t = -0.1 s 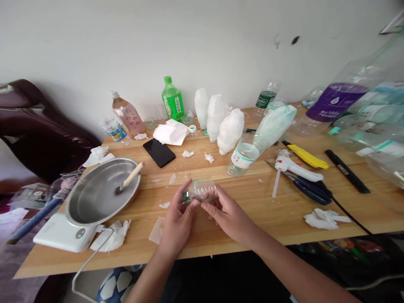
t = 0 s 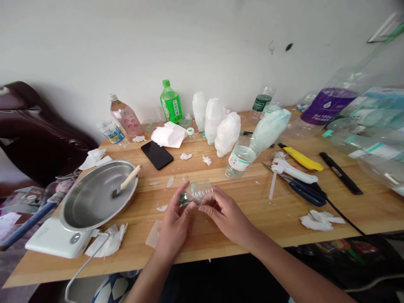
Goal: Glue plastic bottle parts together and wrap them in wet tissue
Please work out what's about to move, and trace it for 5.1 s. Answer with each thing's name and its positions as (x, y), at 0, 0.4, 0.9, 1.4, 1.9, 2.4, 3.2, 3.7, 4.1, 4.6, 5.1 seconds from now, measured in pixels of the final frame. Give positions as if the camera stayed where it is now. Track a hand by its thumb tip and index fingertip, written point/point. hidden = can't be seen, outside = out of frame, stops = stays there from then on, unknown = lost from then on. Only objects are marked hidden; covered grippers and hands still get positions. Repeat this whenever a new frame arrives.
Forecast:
small clear ribbed plastic bottle with green neck ring: (196, 194) (197, 194) (196, 193) (199, 192) (196, 192) (198, 194) (200, 194) (201, 194) (201, 194) (195, 187) (190, 182)
left hand: (194, 200)/(187, 183) (193, 203)/(187, 184) (191, 201)/(186, 183) (193, 203)/(189, 185) (194, 201)/(186, 184) (196, 202)/(190, 186) (196, 206)/(192, 186) (199, 209)/(191, 185) (201, 209)/(193, 184) (182, 190)/(182, 168) (196, 200)/(187, 171)
right hand: (200, 206)/(203, 208) (201, 205)/(203, 210) (197, 204)/(199, 205) (197, 203)/(197, 205) (199, 196)/(201, 198) (198, 197)/(200, 199) (197, 197)/(198, 201) (199, 197)/(200, 200) (202, 197)/(204, 199) (203, 198)/(199, 202) (196, 183)/(192, 161)

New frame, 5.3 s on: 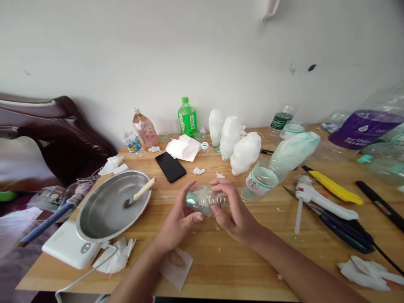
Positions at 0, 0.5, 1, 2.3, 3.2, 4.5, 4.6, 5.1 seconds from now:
small clear ribbed plastic bottle with green neck ring: (205, 200) (206, 199) (205, 197) (210, 199) (214, 203) stops
left hand: (205, 215)/(198, 183) (208, 213)/(201, 189) (206, 209)/(201, 185) (207, 210)/(205, 186) stops
right hand: (213, 207)/(211, 190) (214, 203)/(214, 181) (209, 204)/(209, 203) (210, 198)/(212, 203) (211, 201)/(217, 211) (211, 212)/(213, 208) (210, 212)/(212, 209) (213, 208)/(213, 209)

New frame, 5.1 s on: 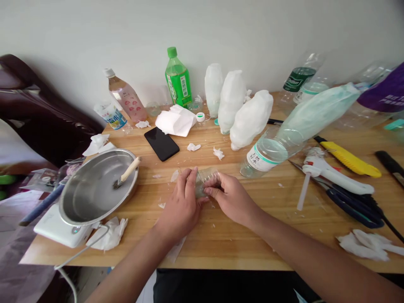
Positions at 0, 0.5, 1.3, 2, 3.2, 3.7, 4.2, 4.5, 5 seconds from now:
small clear ribbed plastic bottle with green neck ring: (206, 182) (203, 180) (202, 181) (208, 184) (194, 184) (195, 183) (193, 182) (198, 185) (199, 179)
left hand: (204, 194)/(198, 167) (194, 190)/(192, 163) (201, 192)/(200, 170) (206, 197)/(205, 171) (173, 176)/(183, 178) (202, 193)/(185, 171) (200, 190)/(184, 176) (210, 205)/(188, 177) (195, 191)/(190, 167)
right hand: (206, 188)/(206, 188) (203, 186)/(204, 187) (205, 180)/(208, 174) (207, 184)/(206, 181) (206, 184)/(205, 182) (208, 188)/(206, 189) (203, 190)/(206, 187) (204, 186)/(213, 189) (211, 176)/(210, 175)

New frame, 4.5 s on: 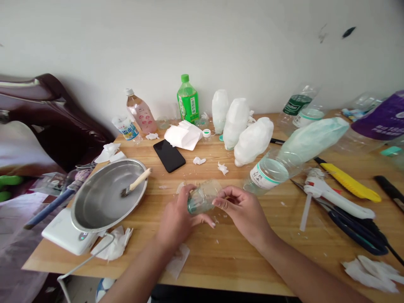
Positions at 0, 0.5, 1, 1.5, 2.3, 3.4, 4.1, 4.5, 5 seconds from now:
small clear ribbed plastic bottle with green neck ring: (205, 198) (206, 192) (205, 185) (208, 183) (199, 181) (194, 175) (196, 181) (193, 188) (194, 184)
left hand: (215, 220)/(195, 190) (201, 204)/(198, 181) (195, 199)/(194, 180) (199, 196)/(184, 177) (191, 195)/(183, 177) (176, 186)/(171, 170) (191, 194)/(186, 174) (188, 188)/(183, 170) (190, 190)/(186, 173)
right hand: (211, 200)/(219, 204) (218, 190)/(217, 190) (212, 192)/(214, 182) (214, 198)/(216, 190) (221, 198)/(216, 190) (209, 187)/(205, 186) (208, 190)/(213, 166) (201, 200)/(203, 171) (202, 196)/(204, 169)

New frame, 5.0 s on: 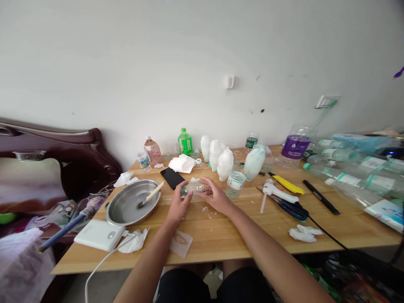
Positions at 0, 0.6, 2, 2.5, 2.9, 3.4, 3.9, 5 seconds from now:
small clear ribbed plastic bottle with green neck ring: (194, 189) (194, 190) (193, 186) (191, 191) (186, 190) (186, 192) (190, 192) (190, 192)
left hand: (192, 192)/(189, 183) (194, 193)/(189, 183) (191, 192)/(183, 179) (188, 189)/(183, 179) (184, 190)/(186, 184) (183, 193)/(186, 184) (196, 197)/(186, 180) (194, 196)/(189, 181)
right hand: (200, 194)/(200, 178) (198, 196)/(199, 180) (198, 197)/(201, 178) (198, 197)/(199, 184) (193, 167)/(191, 165) (192, 165)/(193, 161) (194, 173)/(196, 169) (191, 156)/(193, 152)

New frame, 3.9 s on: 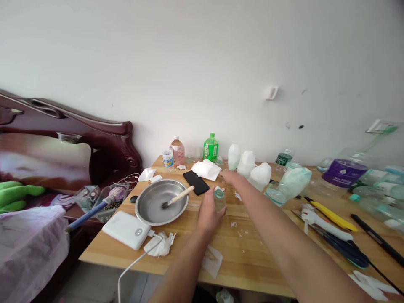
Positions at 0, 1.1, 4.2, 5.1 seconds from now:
right hand: (219, 180)/(220, 176) (217, 161)/(219, 158) (239, 144)/(240, 145) (233, 144)/(236, 146)

